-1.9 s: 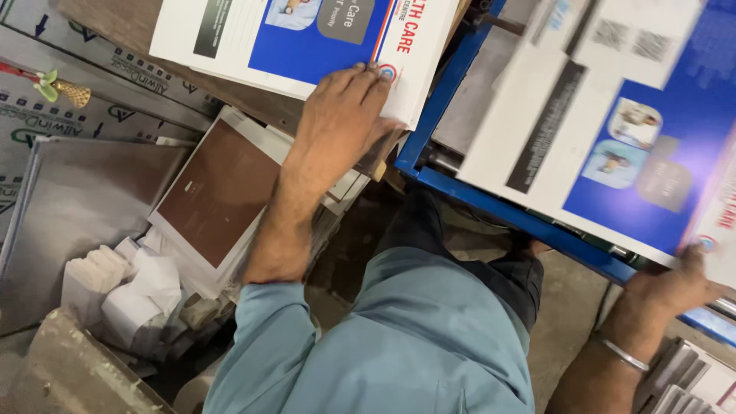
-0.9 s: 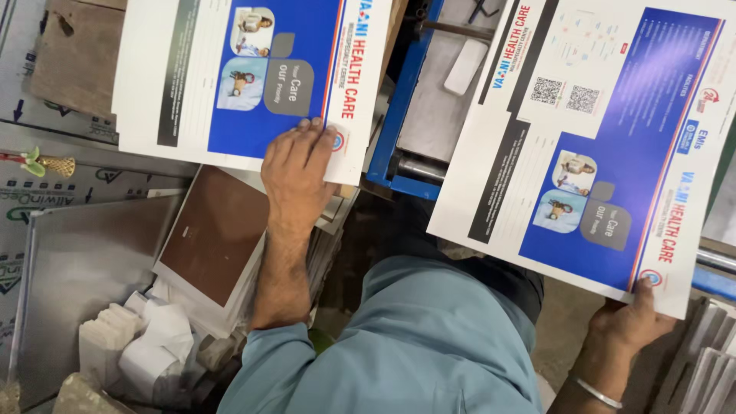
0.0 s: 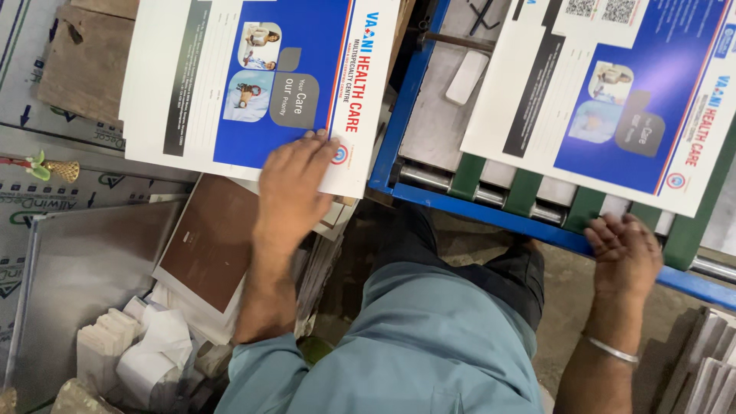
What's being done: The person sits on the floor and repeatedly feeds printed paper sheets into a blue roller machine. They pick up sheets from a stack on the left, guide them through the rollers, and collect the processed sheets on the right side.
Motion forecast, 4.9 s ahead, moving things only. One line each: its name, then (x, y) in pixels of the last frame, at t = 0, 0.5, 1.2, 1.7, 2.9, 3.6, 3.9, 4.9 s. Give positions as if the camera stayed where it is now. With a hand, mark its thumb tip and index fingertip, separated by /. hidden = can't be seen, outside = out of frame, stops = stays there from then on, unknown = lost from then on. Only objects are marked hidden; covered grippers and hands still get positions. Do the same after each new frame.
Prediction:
blue and white printed sheet: (262, 75) (362, 91) (607, 102) (604, 135) outside outside outside hidden
blue and white printed sheet: hidden (175, 64) (257, 66) (267, 57) (262, 38) (469, 62) (626, 93) (614, 109)
blue and white printed sheet: hidden hidden hidden hidden hidden (249, 1) (249, 1) (274, 33)
left hand: (321, 185)/(333, 143) (462, 218)/(468, 172) (336, 150)/(340, 127) (329, 151)/(338, 130) (322, 166)/(314, 130) (477, 246)/(482, 195) (356, 175)/(350, 134) (336, 169)/(337, 140)
right hand: (639, 222)/(626, 213) (483, 202)/(472, 177) (701, 227)/(727, 222) (648, 286)/(661, 270) (625, 222)/(618, 213) (499, 201)/(495, 186) (650, 212)/(673, 203) (641, 236)/(664, 227)

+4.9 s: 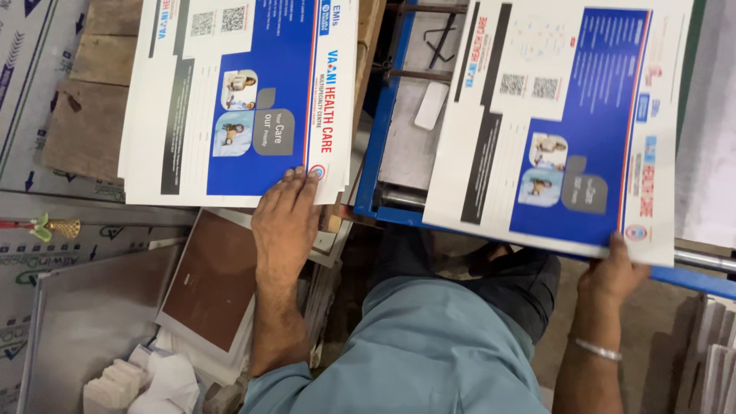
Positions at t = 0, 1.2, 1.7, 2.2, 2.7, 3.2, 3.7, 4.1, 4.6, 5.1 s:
blue and white printed sheet: (561, 121) (644, 26) (644, 26) hidden hidden hidden hidden hidden hidden hidden
blue and white printed sheet: (241, 86) (261, 30) (454, 75) (578, 102) (543, 130) (539, 86) (518, 70) (518, 70) (518, 70) hidden
blue and white printed sheet: hidden (317, 104) (317, 104) (226, 94) (231, 102) (231, 100) (227, 107) (383, 99) (435, 90) (564, 134)
blue and white printed sheet: hidden hidden hidden hidden hidden hidden hidden (152, 124) (152, 124) (224, 99)
left hand: (315, 201)/(312, 174) (243, 158)/(241, 138) (439, 247)/(435, 201) (310, 195)/(308, 166) (301, 192)/(301, 168) (303, 196)/(300, 172) (290, 195)/(286, 159) (525, 326)/(530, 267) (563, 383)/(559, 354) (322, 191)/(303, 159)
right hand: (616, 233)/(637, 221) (558, 238)/(550, 229) (495, 200)/(496, 182) (662, 201)/(678, 193) (612, 252)/(630, 238) (615, 199)/(612, 190) (515, 211)/(505, 199) (484, 173)/(485, 162) (525, 176)/(539, 157) (617, 253)/(639, 239)

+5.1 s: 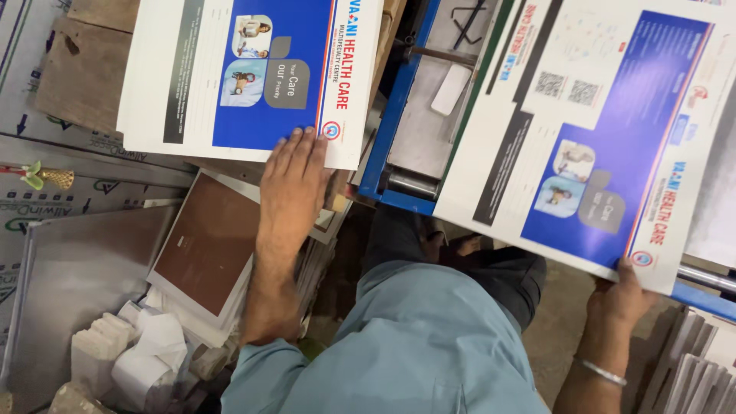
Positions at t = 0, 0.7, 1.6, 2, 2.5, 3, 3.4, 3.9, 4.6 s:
blue and white printed sheet: (587, 132) (583, 95) (603, 55) (603, 55) hidden hidden hidden hidden hidden
blue and white printed sheet: (253, 63) (255, 63) (333, 108) (525, 99) (580, 126) (582, 130) (581, 89) (562, 65) (562, 65)
blue and white printed sheet: hidden hidden (174, 82) (174, 82) (251, 75) (254, 60) (251, 70) (242, 88) (399, 103)
left hand: (338, 171)/(321, 135) (318, 167)/(319, 143) (467, 233)/(461, 185) (352, 177)/(343, 138) (331, 173)/(332, 138) (336, 178)/(331, 139) (334, 182)/(332, 146) (311, 175)/(306, 143) (425, 224)/(417, 175)
right hand: (625, 258)/(649, 245) (639, 202)/(650, 194) (473, 204)/(463, 182) (620, 200)/(644, 182) (639, 249)/(663, 233) (624, 252)/(644, 237) (636, 201)/(641, 191) (597, 213)/(589, 206) (533, 182)/(547, 158)

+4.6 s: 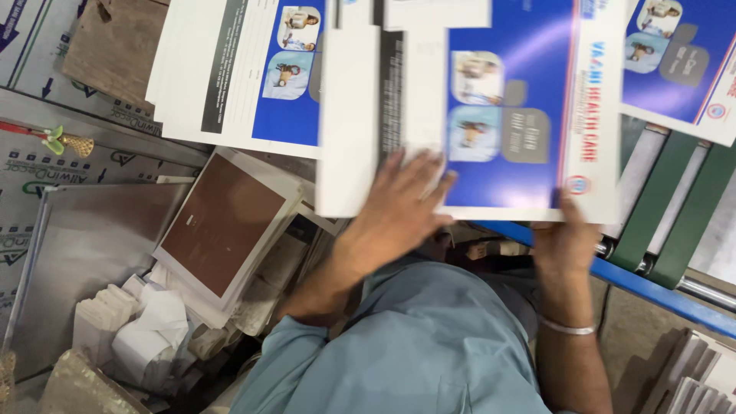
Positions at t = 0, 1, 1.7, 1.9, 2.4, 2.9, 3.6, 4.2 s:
blue and white printed sheet: (469, 92) (625, 148) (633, 93) (666, 85) (666, 85) hidden hidden hidden
blue and white printed sheet: (241, 63) (306, 53) (299, 58) (289, 61) (463, 92) (639, 113) (604, 157) (636, 118)
blue and white printed sheet: hidden hidden hidden hidden (235, 49) (294, 43) (305, 45) (314, 40)
left hand: (452, 222)/(449, 172) (361, 158)/(362, 129) (353, 165)/(359, 132) (339, 151)/(345, 120) (473, 238)/(477, 186) (360, 142)/(367, 117) (359, 145)/(361, 121) (364, 144)/(362, 123)
right hand: (561, 190)/(577, 167) (636, 283)/(666, 272) (657, 219)/(649, 210) (625, 225)/(615, 217) (545, 199)/(554, 174) (694, 228)/(710, 215) (630, 293)/(650, 281) (665, 224)/(677, 210)

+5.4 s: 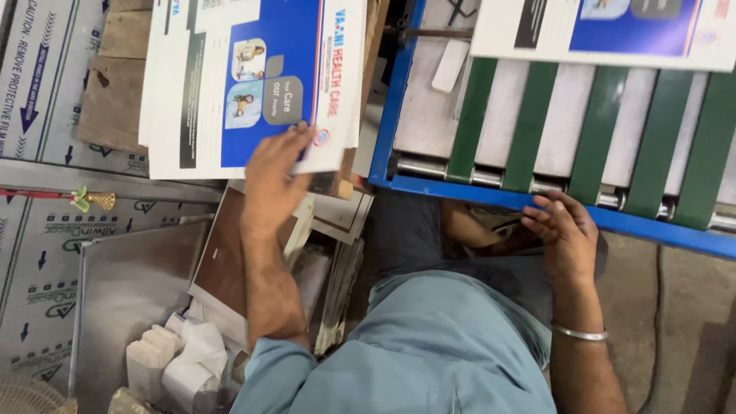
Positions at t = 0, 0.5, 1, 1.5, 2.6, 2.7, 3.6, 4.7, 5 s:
blue and white printed sheet: (253, 69) (389, 93) (605, 96) (597, 88) (620, 17) (620, 17) hidden hidden hidden
blue and white printed sheet: hidden (200, 70) (254, 64) (257, 63) (364, 80) (385, 78) (575, 112) (560, 49) (560, 49)
blue and white printed sheet: hidden hidden hidden hidden (184, 89) (184, 89) (255, 84) (243, 94) (288, 97)
left hand: (304, 168)/(307, 129) (473, 228)/(468, 174) (331, 154)/(323, 119) (332, 171)/(328, 137) (442, 210)/(440, 164) (439, 215)/(432, 164) (325, 171)/(321, 134) (294, 171)/(297, 138) (378, 178)/(374, 137)
right hand: (559, 203)/(550, 193) (492, 187)/(488, 166) (703, 194)/(723, 178) (688, 190)/(695, 177) (490, 178)/(494, 146) (510, 164)/(521, 137) (655, 247)/(681, 228) (648, 190)/(640, 181) (508, 202)/(495, 178)

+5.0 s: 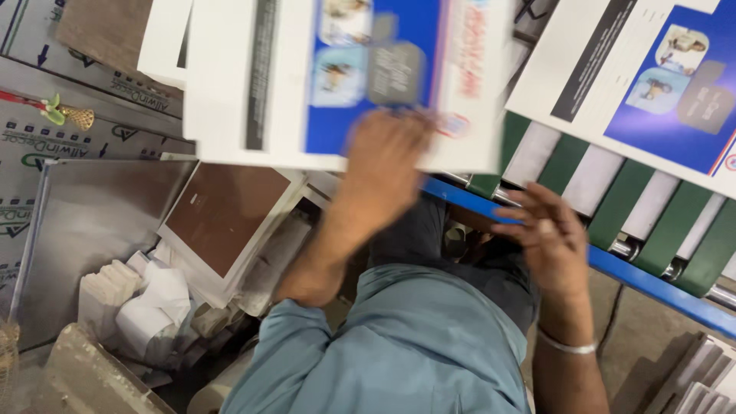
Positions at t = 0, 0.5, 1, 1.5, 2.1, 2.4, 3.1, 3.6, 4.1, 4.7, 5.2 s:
blue and white printed sheet: (345, 63) (585, 108) (632, 129) (625, 158) (629, 113) (604, 94) hidden hidden hidden hidden hidden
blue and white printed sheet: hidden (319, 58) (306, 54) (304, 45) (301, 58) (316, 67) (601, 120) (617, 146) (614, 172) (635, 114) (649, 87)
blue and white printed sheet: hidden hidden hidden hidden hidden hidden (297, 50) (293, 50) (312, 36) (308, 37) (302, 34)
left hand: (419, 171)/(428, 128) (435, 184)/(421, 122) (368, 145)/(362, 119) (376, 145)/(361, 123) (359, 154)/(360, 122) (384, 130)/(382, 101) (389, 122)/(379, 72) (369, 122)/(368, 100) (367, 151)/(369, 111) (360, 149)/(367, 122) (339, 152)/(354, 113)
right hand: (544, 221)/(533, 194) (676, 211)/(696, 196) (704, 266)/(726, 260) (669, 294)/(690, 282) (691, 237)/(693, 226) (606, 223)/(595, 210) (722, 253)/(717, 232) (680, 271)/(704, 259) (638, 305)/(663, 294) (680, 231)/(680, 219) (621, 230)/(614, 218)

